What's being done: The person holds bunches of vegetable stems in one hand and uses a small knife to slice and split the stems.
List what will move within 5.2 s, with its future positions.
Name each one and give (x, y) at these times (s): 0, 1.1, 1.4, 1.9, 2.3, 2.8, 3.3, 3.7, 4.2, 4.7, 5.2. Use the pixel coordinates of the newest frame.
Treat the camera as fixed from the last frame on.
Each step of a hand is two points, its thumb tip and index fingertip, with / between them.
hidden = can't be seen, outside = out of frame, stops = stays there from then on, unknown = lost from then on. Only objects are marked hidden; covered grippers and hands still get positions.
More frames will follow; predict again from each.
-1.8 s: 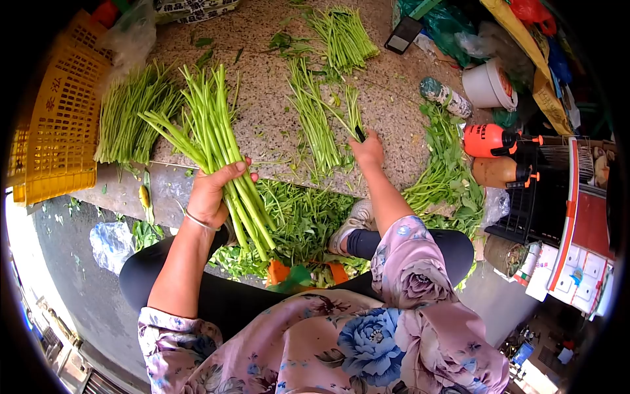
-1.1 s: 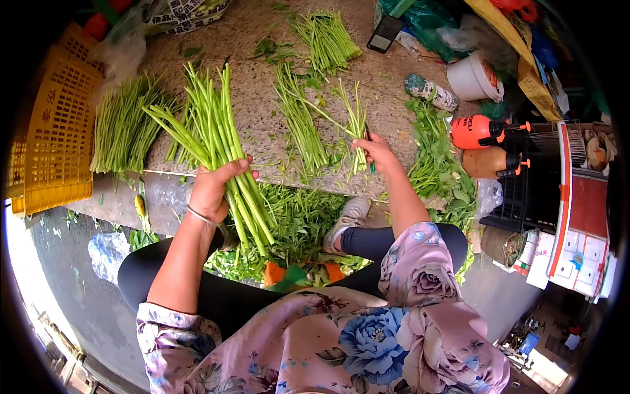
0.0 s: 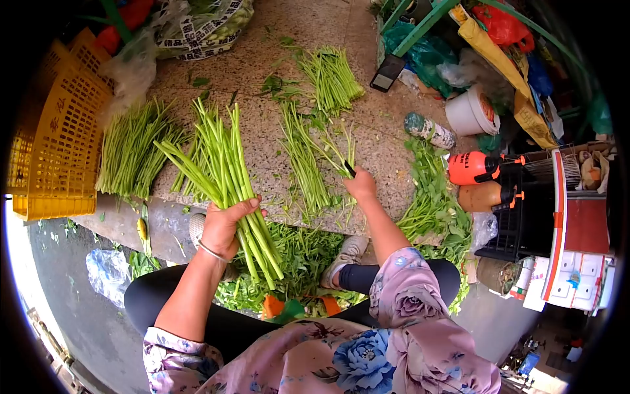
large bunch of thick green stems: (230, 192) (230, 195) (244, 201) (254, 203) (251, 201) (246, 197) (249, 204) (246, 206) (230, 207) stops
small green-handled knife: (351, 170) (385, 169) (362, 190) (332, 219) (341, 226) (357, 94) (316, 229) (339, 240) (349, 228) (338, 161) (334, 187)
small bunch of thin green stems: (345, 158) (373, 159) (347, 181) (319, 205) (331, 210) (348, 87) hidden hidden hidden hidden hidden
thin stem with a leaf: hidden hidden hidden hidden hidden hidden (293, 229) (312, 216) (320, 197) hidden hidden
left hand: (255, 202)/(248, 191) (256, 201)/(249, 190) (263, 198)/(260, 187) (270, 193)/(279, 186) (272, 202)/(274, 193) (266, 201)/(264, 192) (266, 207)/(266, 192) (264, 209)/(268, 192) (247, 201)/(252, 195) (247, 199)/(244, 190) (250, 202)/(246, 193)
right hand: (344, 180)/(352, 174) (370, 175)/(370, 168) (345, 204)/(344, 187) (314, 235)/(309, 217) (326, 226)/(323, 223) (347, 98)/(357, 96) (298, 227)/(290, 225) (316, 243)/(314, 235) (333, 226)/(333, 223) (331, 169)/(336, 170) (327, 195)/(332, 194)

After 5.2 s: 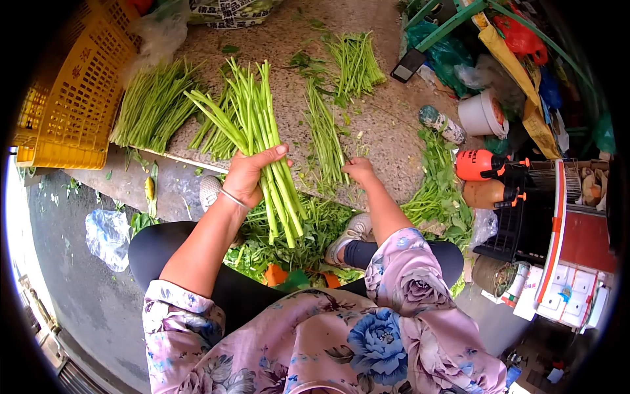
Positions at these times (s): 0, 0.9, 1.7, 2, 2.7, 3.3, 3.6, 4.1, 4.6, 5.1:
large bunch of thick green stems: (262, 150) (293, 159) (289, 156) (296, 161) (301, 168) (295, 171) (293, 171) (294, 175) (304, 185) (301, 186)
small green-handled knife: (349, 162) (347, 205) (352, 244) (369, 215) (361, 215) (336, 190) (342, 239) (336, 224) (355, 196) (375, 197)
single long green stem: (333, 143) (320, 145) (310, 167) (315, 172) (318, 186) (313, 189) (312, 192) (310, 169) hidden hidden
left hand: (283, 149)/(278, 142) (315, 161)/(312, 155) (312, 150)/(307, 145) (320, 163)/(314, 154) (321, 179)/(318, 160) (317, 186)/(315, 165) (313, 182)/(308, 163) (310, 181)/(307, 171) (320, 208)/(319, 188) (300, 212)/(297, 188)
right hand: (342, 168)/(347, 168) (337, 195)/(326, 192) (337, 249)/(328, 231) (352, 207)/(351, 209) (354, 204)/(347, 202) (335, 188)/(332, 170) (325, 220)/(315, 218) (311, 217)/(316, 210) (366, 172)/(350, 157) (374, 177)/(369, 162)

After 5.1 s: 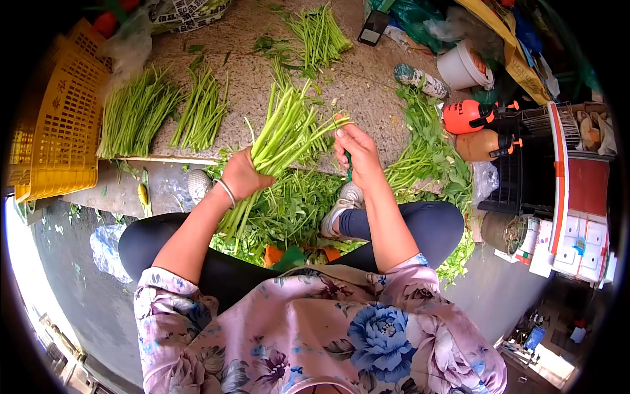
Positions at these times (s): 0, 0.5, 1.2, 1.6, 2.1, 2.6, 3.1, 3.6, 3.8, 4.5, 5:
large bunch of thick green stems: (271, 156) (239, 152) (211, 139) (210, 137) (212, 135) (235, 135) (245, 134) (239, 124) (243, 127) (248, 134) (255, 146)
small green-handled knife: (346, 153) (352, 150) (328, 129) (334, 111) (319, 116) (324, 124) (303, 150) (325, 194) (333, 196) (323, 131) (312, 143)
few thin green stem pieces: hidden hidden (315, 109) (317, 85) hidden hidden hidden hidden hidden hidden hidden
single long green stem: hidden hidden hidden hidden (309, 116) (310, 106) (274, 135) (271, 133) (274, 139) (272, 148) (279, 158)
left hand: (273, 181)/(268, 159) (253, 167)/(249, 154) (229, 139)/(226, 133) (227, 137)/(222, 133) (229, 136)/(224, 129) (252, 131)/(248, 125) (256, 121)/(266, 121) (250, 112)/(255, 109) (252, 116)/(261, 115) (253, 139)/(264, 132) (255, 162)/(272, 142)
right hand: (339, 131)/(335, 119) (344, 144)/(356, 139) (315, 121)/(318, 124) (320, 96)/(323, 99) (313, 125)/(318, 127) (310, 109)/(311, 115) (282, 151)/(282, 150) (305, 195)/(303, 185) (311, 191)/(317, 176) (320, 117)/(319, 100) (317, 114)/(289, 109)

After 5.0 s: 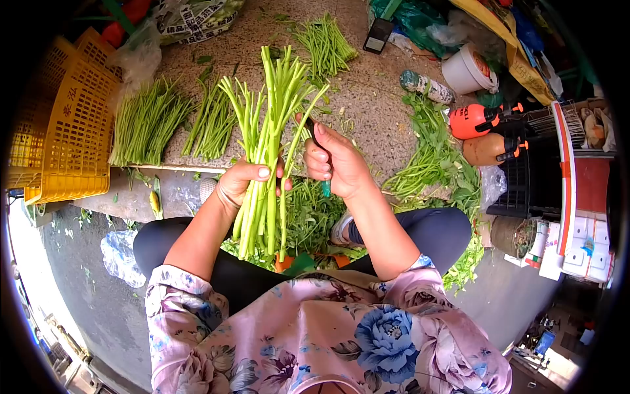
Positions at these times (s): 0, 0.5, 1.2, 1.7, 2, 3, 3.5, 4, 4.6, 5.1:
large bunch of thick green stems: (266, 156) (269, 164) (251, 158) (232, 147) (228, 144) (220, 143) (219, 146) (218, 144) (232, 138) (262, 137)
small green-handled knife: (320, 153) (350, 142) (335, 128) (328, 137) (347, 81) (327, 106) (315, 131) (323, 128) (351, 145) (336, 160)
single long green stem: (288, 167) (290, 176) (269, 171) (257, 168) hidden hidden hidden hidden hidden hidden
pair of long green stems: hidden hidden hidden hidden hidden hidden (300, 117) (307, 120) (327, 110) (302, 101)
left hand: (266, 171)/(282, 152) (272, 181)/(283, 166) (261, 167)/(267, 155) (243, 151)/(247, 135) (239, 147)/(246, 139) (231, 140)/(236, 134) (230, 142)/(233, 137) (227, 141)/(230, 131) (240, 130)/(251, 127) (271, 130)/(280, 128)
right hand: (324, 125)/(298, 120) (348, 114)/(336, 102) (327, 126)/(330, 119) (321, 142)/(327, 145) (342, 87)/(345, 89) (326, 112)/(331, 114) (312, 139)/(321, 138) (314, 136)/(321, 136) (337, 136)/(342, 137) (313, 156)/(318, 150)

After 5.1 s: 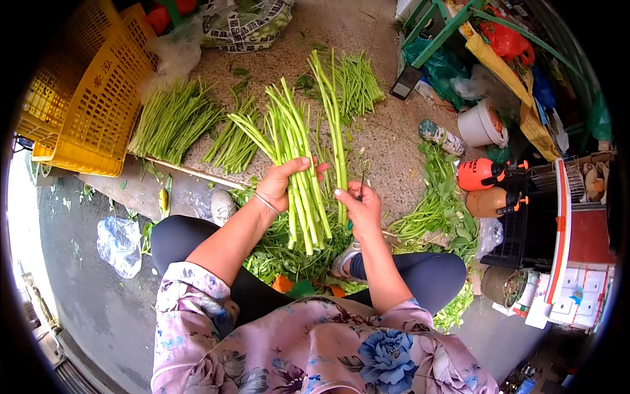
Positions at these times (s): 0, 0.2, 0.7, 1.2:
large bunch of thick green stems: (297, 165) (306, 163) (304, 171) (316, 181)
small green-handled knife: (358, 199) (351, 203) (353, 201) (387, 175)
pair of long green stems: (336, 138) (320, 158) (329, 155) (346, 174)
left hand: (307, 161)/(314, 160) (313, 162)/(324, 161) (305, 186)/(317, 175) (322, 202)/(326, 185)
right hand: (338, 191)/(343, 186) (330, 198)/(335, 193) (366, 178)/(342, 168) (385, 173)/(390, 155)

